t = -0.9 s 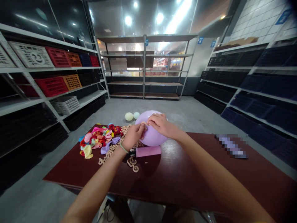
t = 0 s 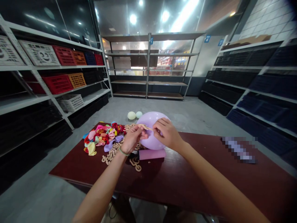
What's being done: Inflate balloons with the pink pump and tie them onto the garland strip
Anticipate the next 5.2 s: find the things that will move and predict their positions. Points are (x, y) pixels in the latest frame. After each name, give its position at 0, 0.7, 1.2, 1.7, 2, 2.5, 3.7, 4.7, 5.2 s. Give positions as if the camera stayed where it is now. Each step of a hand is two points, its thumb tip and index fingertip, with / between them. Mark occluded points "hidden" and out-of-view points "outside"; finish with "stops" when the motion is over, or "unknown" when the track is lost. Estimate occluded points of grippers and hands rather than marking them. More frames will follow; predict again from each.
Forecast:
purple balloon: (154, 131) (147, 122) (149, 124) (155, 119) (146, 120) (147, 123) (151, 126) (153, 128) (155, 126)
beige curly garland hook: (146, 128) (145, 132) (146, 132) (143, 132) (145, 133) (145, 134) (144, 131) (146, 134) (146, 130)
left hand: (145, 127)/(144, 130) (148, 130)/(146, 131) (148, 131)/(145, 132) (146, 130)/(144, 129) (147, 132)/(145, 131) (147, 132)/(145, 131) (146, 129)/(145, 131) (146, 133)/(145, 135) (147, 128)/(146, 130)
right hand: (155, 130)/(155, 133) (149, 128)/(148, 128) (149, 129)/(149, 130) (148, 132)/(149, 134) (149, 131)/(150, 131) (148, 131)/(149, 133) (157, 127)/(154, 127) (161, 132)/(159, 134) (161, 127)/(160, 120)

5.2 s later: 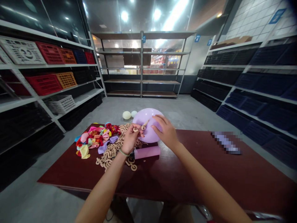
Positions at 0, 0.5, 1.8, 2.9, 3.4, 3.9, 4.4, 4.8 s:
purple balloon: (149, 125) (146, 110) (136, 96) hidden hidden hidden hidden hidden
purple balloon: hidden hidden hidden (114, 135) (131, 126) (140, 125) (125, 132) (111, 130)
pink hand pump: (143, 152) (143, 152) (143, 152) (143, 152) (143, 152) (143, 152) (140, 154) (149, 142)
beige curly garland hook: (140, 129) (146, 132) hidden hidden hidden hidden hidden hidden
left hand: (141, 128)/(140, 129) (146, 133)/(145, 133) (123, 128)/(124, 127) (109, 131)/(111, 130) (129, 131)/(133, 132) (134, 129)/(135, 132) (124, 129)/(127, 127) (115, 127)/(116, 123)
right hand: (155, 126)/(153, 119) (160, 127)/(172, 117) (145, 128)/(142, 128) (118, 133)/(117, 135) (133, 120)/(135, 120) (145, 128)/(144, 128) (145, 157)/(141, 148) (151, 147)/(149, 139)

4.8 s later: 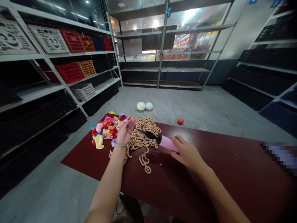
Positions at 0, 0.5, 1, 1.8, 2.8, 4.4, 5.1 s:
purple balloon: (124, 124) (129, 126) (133, 126) (130, 125) (109, 102) (122, 117) hidden
pink hand pump: (166, 142) (164, 142) (164, 141) (159, 139) (162, 140) (162, 140) (167, 138)
left hand: (129, 121)/(130, 116) (135, 122)/(136, 119) (139, 123)/(140, 120) (134, 119)/(138, 123) (123, 108)/(124, 111) (135, 116)/(137, 121) unknown
right hand: (170, 150)/(168, 139) (168, 148)/(168, 137) (167, 148)/(167, 137) (166, 147)/(164, 135) (167, 147)/(167, 137) (167, 146)/(168, 137) (174, 144)/(174, 135)

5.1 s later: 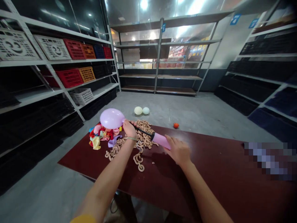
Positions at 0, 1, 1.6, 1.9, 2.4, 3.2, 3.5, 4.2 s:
purple balloon: hidden (120, 120) (118, 119) (106, 127) (112, 118) (100, 123) (101, 127) (102, 124)
pink hand pump: (161, 140) (159, 139) (153, 141) (169, 139) (156, 139) (163, 139) (156, 141) (154, 142)
right hand: (165, 144)/(166, 136) (168, 144)/(165, 135) (162, 147)/(158, 135) (176, 143)/(173, 134) (165, 144)/(161, 135) (170, 143)/(169, 135) (162, 147)/(161, 137) (159, 148)/(160, 138)

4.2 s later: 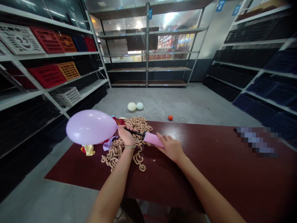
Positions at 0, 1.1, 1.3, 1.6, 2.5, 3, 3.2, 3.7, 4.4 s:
purple balloon: (91, 127) (91, 126) (94, 124) (101, 120) (93, 121) (80, 118) (104, 99) (141, 106) (169, 118)
pink hand pump: (152, 139) (162, 133) (164, 133) (151, 138) (150, 137) (155, 139) (151, 151) (150, 148) (151, 148)
right hand: (158, 144)/(158, 133) (172, 135)/(170, 128) (173, 135)/(171, 128) (157, 143)/(154, 132) (157, 143)/(154, 132) (163, 142)/(159, 132) (160, 151)/(153, 138) (159, 148)/(155, 138) (152, 133)/(140, 126)

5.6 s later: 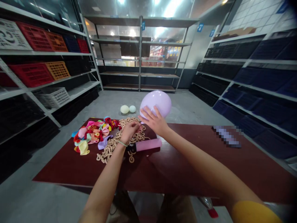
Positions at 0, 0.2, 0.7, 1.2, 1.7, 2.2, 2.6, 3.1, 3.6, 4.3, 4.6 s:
purple balloon: (156, 105) (151, 113) (146, 112) (144, 112) (156, 123) (153, 125) (143, 114) (142, 110) (142, 111) (150, 118) (139, 113)
beige curly garland hook: hidden hidden (146, 134) (146, 131) (146, 115) (134, 114) (132, 121) (137, 125) (136, 125) (139, 123) (140, 121)
left hand: (142, 124)/(141, 126) (140, 126)/(139, 128) (132, 124)/(133, 126) (132, 124)/(133, 126) (137, 127)/(138, 129) (137, 127)/(138, 127) (133, 125)/(134, 126) (132, 124)/(133, 127) (131, 124)/(132, 126) (135, 125)/(136, 127) (134, 125)/(134, 123)
right hand: (147, 123)/(137, 118) (146, 128)/(137, 121) (146, 134)/(148, 134) (151, 131)/(150, 132) (147, 104)/(146, 104) (138, 108)/(137, 110) (137, 117)/(136, 119) (140, 127)/(140, 128) (139, 125)/(139, 127) (143, 118)/(142, 118) (146, 118)/(146, 118)

